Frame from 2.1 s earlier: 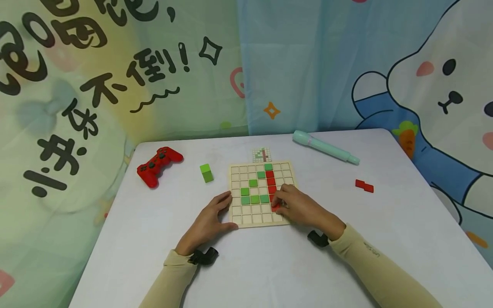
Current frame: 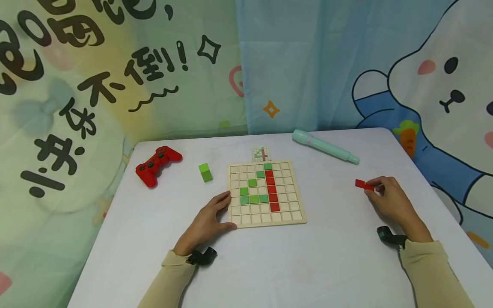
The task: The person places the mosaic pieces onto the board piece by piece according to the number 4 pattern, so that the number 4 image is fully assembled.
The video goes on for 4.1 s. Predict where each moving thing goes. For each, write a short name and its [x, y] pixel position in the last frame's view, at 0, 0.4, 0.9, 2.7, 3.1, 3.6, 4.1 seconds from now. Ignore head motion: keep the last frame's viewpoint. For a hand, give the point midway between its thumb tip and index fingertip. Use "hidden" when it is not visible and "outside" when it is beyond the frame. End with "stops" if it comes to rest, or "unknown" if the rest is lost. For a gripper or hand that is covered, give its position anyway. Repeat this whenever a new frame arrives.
red square mosaic tile: [369, 187] [372, 188] [379, 193] [276, 217] stops
right hand: [369, 187] [372, 188] [377, 192] [279, 218] [279, 220] [281, 220] [329, 178]

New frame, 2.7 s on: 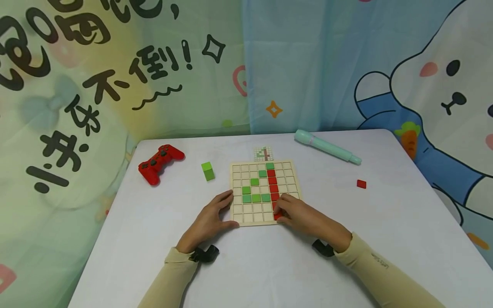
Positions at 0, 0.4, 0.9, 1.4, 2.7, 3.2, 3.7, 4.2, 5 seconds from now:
red square mosaic tile: [361, 184] [361, 184] [361, 184] hidden [362, 183] [366, 185] [329, 183] [291, 194] [285, 197]
right hand: [281, 217] [281, 219] [284, 219] [332, 178] [364, 183] [366, 184] [331, 183] [294, 194] [287, 196]

